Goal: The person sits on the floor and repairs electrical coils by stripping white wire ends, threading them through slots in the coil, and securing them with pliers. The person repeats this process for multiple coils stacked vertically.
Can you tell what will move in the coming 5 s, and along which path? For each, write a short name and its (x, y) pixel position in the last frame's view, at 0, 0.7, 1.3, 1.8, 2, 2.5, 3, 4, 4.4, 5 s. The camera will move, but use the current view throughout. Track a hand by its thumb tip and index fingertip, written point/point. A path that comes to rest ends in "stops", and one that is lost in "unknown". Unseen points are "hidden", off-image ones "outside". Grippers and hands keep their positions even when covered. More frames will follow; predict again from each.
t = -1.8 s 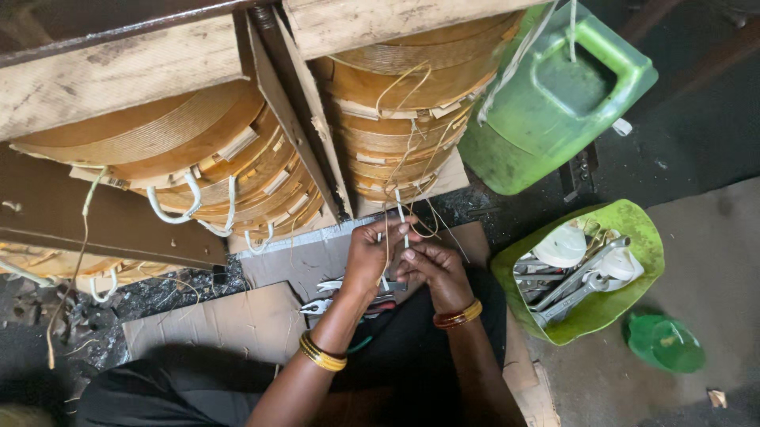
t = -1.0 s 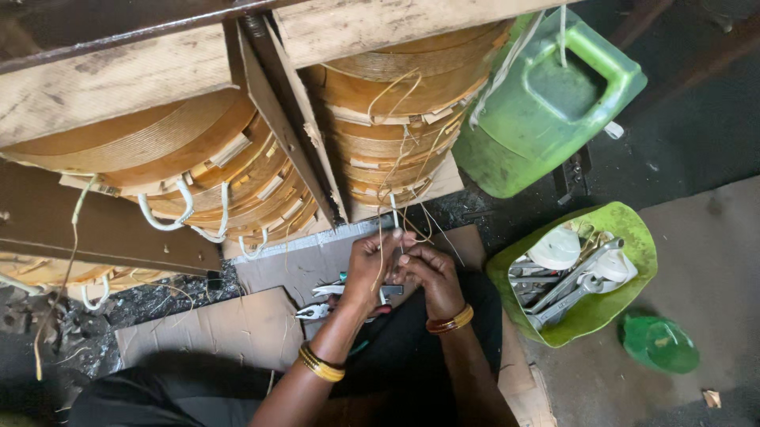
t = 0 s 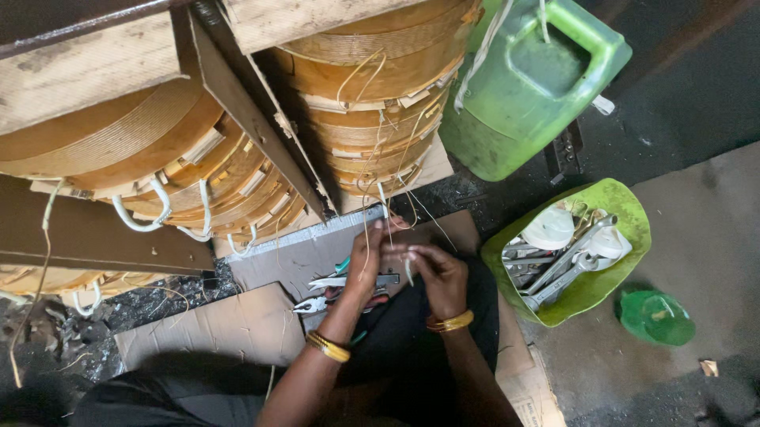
short white insulation sleeve: (382, 199) (381, 198) (382, 199) (383, 198) (383, 198) (384, 198) (384, 195) (383, 194) (387, 196) (413, 219)
short white insulation sleeve: (408, 272) (443, 291) (426, 298) (423, 296) (410, 256) (404, 205) (404, 198) (402, 178) (404, 179) (415, 187)
thin coil lead wire: (432, 219) (405, 244) (406, 250) (406, 244) (399, 215) (418, 245) (422, 243) (411, 235) (401, 234) (437, 207)
left hand: (377, 220)/(397, 219) (390, 186)/(399, 188) (391, 186)/(399, 186) (393, 183)/(402, 185) (392, 193)/(407, 190) (402, 186)/(403, 180) (402, 187)/(403, 180) (400, 177)/(410, 186) (386, 194)/(393, 186) (413, 204)/(414, 197)
right hand: (411, 258)/(410, 250) (436, 267)/(438, 260) (415, 283)/(415, 274) (412, 272)/(414, 261) (407, 229)/(412, 219) (406, 223)/(406, 217) (414, 216)/(405, 218) (409, 210)/(402, 208) (405, 195)/(399, 192) (419, 213)/(414, 201)

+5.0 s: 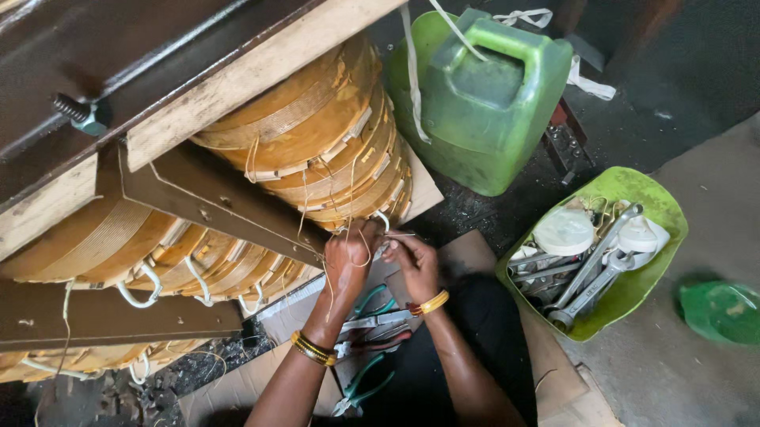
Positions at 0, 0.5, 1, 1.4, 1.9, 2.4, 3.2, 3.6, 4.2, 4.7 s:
thin coil lead wire: (401, 235) (403, 233) (396, 282) (407, 256) (423, 220) hidden hidden hidden hidden hidden
right hand: (392, 243)/(387, 233) (390, 236)/(384, 238) (393, 233)/(382, 231) (392, 245)/(390, 237) (402, 243)/(411, 234) (392, 242)/(388, 238) (387, 239)/(384, 237) (387, 246)/(391, 236) (383, 245)/(390, 243) (387, 252)/(398, 240)

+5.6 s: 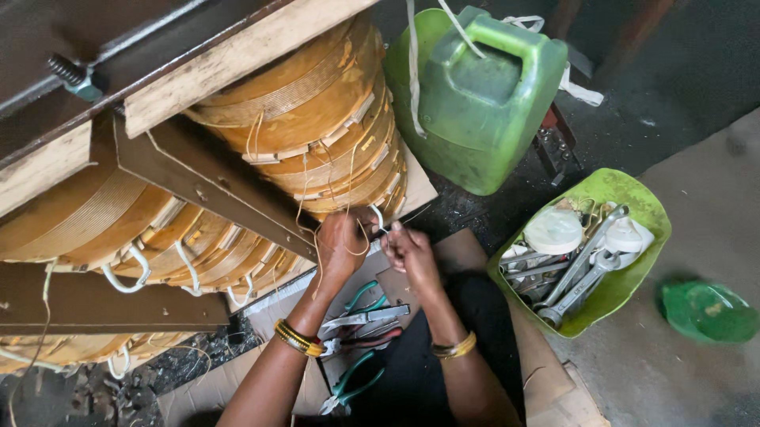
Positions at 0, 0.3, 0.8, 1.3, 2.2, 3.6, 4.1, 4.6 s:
teal-handled cutting pliers: (349, 385) (349, 385) (349, 385) (340, 339) (370, 273) (340, 324) (302, 348) (302, 348)
flat metal scraper blade: (368, 317) (368, 317) (368, 317) (368, 317) (368, 317) hidden (309, 386) (253, 300)
short white insulation sleeve: (378, 216) (381, 218) (373, 223) (362, 227) (368, 221) (345, 229) stops
left hand: (369, 224)/(375, 219) (370, 232)/(375, 222) (361, 242)/(356, 232) (345, 252)/(346, 243) (368, 237)/(364, 226) (251, 246)/(298, 233) (288, 301)/(299, 274) (286, 306)/(293, 277)
right hand: (388, 232)/(387, 231) (384, 238)/(389, 229) (345, 354)/(331, 343) (318, 341)/(316, 339) (357, 274)/(358, 281) (329, 335)/(320, 317) (336, 363)/(331, 356) (296, 299)/(293, 293)

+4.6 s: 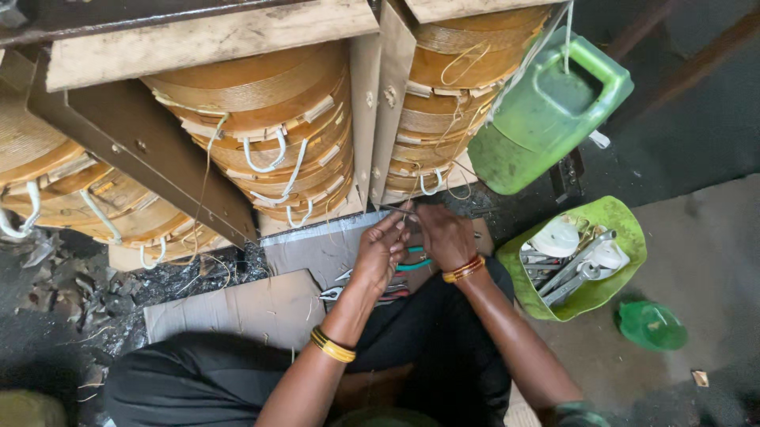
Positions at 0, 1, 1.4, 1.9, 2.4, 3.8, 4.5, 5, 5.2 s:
flat metal scraper blade: (399, 210) (389, 246) (398, 261) (525, 206) (500, 153) (447, 197) (443, 323) (413, 320) (357, 328)
thin coil lead wire: (466, 139) (466, 139) (466, 139) (466, 139) (466, 139) (434, 200) (445, 189) (428, 187) (420, 186)
thin coil lead wire: (406, 206) (401, 226) (394, 231) hidden hidden hidden hidden hidden hidden
left hand: (402, 227)/(407, 206) (391, 258)/(399, 261) (377, 284)/(385, 289) (431, 202)/(431, 186) (438, 220)/(450, 212) (429, 225)/(440, 234) (467, 144)/(476, 153) (320, 327)/(330, 321) (257, 378)/(227, 362)
right hand: (423, 221)/(423, 215) (422, 251)/(411, 237) (416, 279)/(411, 269) (522, 217)/(514, 220) (502, 168)/(508, 167) (473, 225)/(466, 210) (456, 331)/(454, 336) (430, 330)/(435, 332) (370, 333)/(376, 332)

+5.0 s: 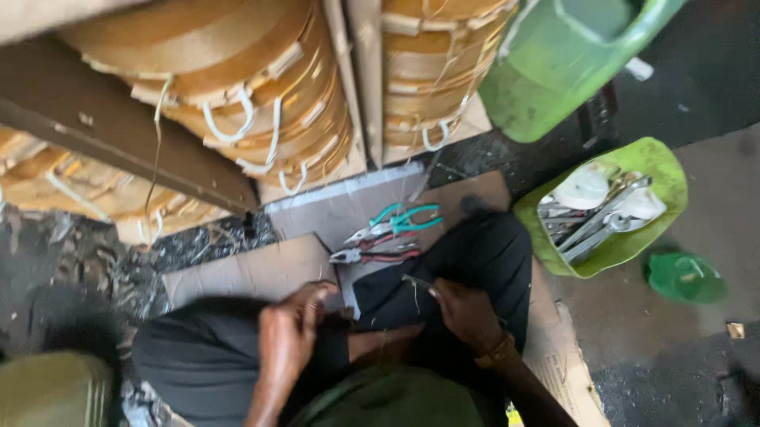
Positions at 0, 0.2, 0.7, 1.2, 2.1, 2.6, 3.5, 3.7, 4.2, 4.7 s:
teal-handled cutting pliers: (406, 222) (406, 222) (375, 232) (332, 300) (349, 287) (346, 284) (349, 280) (358, 294) stops
flat metal scraper blade: (418, 282) (370, 290) (377, 269) stops
long white insulation tubing: (282, 355) (282, 355) (239, 375) (228, 372) (273, 345) (259, 315) (283, 335) stops
short white insulation sleeve: hidden hidden hidden hidden hidden hidden (227, 269) (260, 290) (408, 248) (411, 247)
short white insulation sleeve: hidden hidden hidden hidden hidden (244, 231) (212, 211) (267, 231) (327, 207) (404, 177)
thin coil lead wire: (421, 145) (411, 145) (411, 145) (411, 145) (411, 145) (411, 145) (411, 145) (411, 145) (411, 145) (436, 172)
left hand: (316, 297)/(327, 291) (267, 342)/(237, 329) (272, 337)/(269, 320) (270, 319)/(278, 292) (276, 314)/(287, 284) (246, 278)/(257, 243) (229, 256)/(226, 224) (263, 277)/(274, 255) (315, 203)/(330, 188) (434, 182)/(434, 177)
right hand: (433, 293)/(439, 294) (374, 297)/(380, 295) (392, 229)/(386, 215) (325, 318)/(324, 293) (319, 307)/(321, 302) (313, 305)/(305, 285) (296, 309)/(295, 284) (290, 281)/(293, 253) (412, 243)/(414, 225) (411, 233)/(412, 208)

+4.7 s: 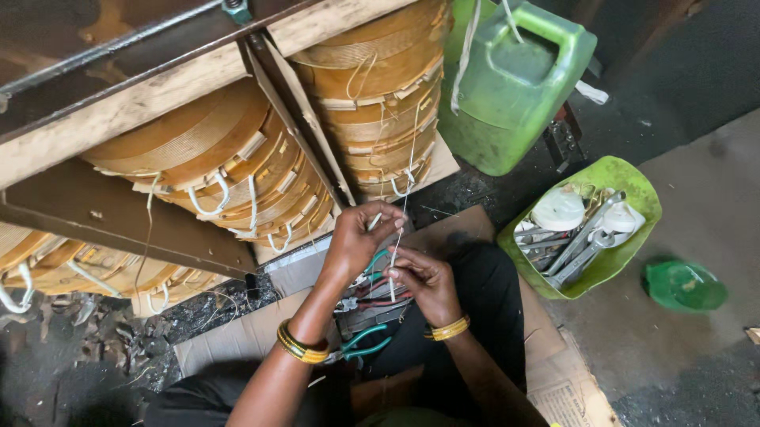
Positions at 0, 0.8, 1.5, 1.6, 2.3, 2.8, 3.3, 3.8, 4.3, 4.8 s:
short white insulation sleeve: (392, 286) (401, 234) (414, 151) (413, 151) (418, 131) (419, 115) stops
short white insulation sleeve: (374, 222) (375, 211) (389, 186) (386, 182) (395, 183) (401, 245) (406, 297) (396, 315) (398, 313) (394, 287)
thin coil lead wire: (404, 213) (410, 170) (405, 197) stops
thin coil lead wire: hidden hidden hidden hidden hidden (386, 194) (390, 227) (397, 242) (396, 238) (399, 227)
left hand: (401, 223)/(402, 218) (400, 206)/(403, 198) (407, 174)/(412, 171) (407, 174)/(412, 173) (415, 170)/(423, 169) (384, 224)/(368, 194) (370, 234)/(369, 231) (383, 244)/(387, 242) stops
right hand: (391, 273)/(390, 249) (403, 230)/(401, 215) (416, 149)/(421, 135) (416, 148)/(418, 134) (419, 120)/(410, 119) (392, 239)/(386, 234) (397, 277)/(390, 271) (389, 297)/(383, 290) (389, 293)/(383, 286) (392, 267)/(387, 259)

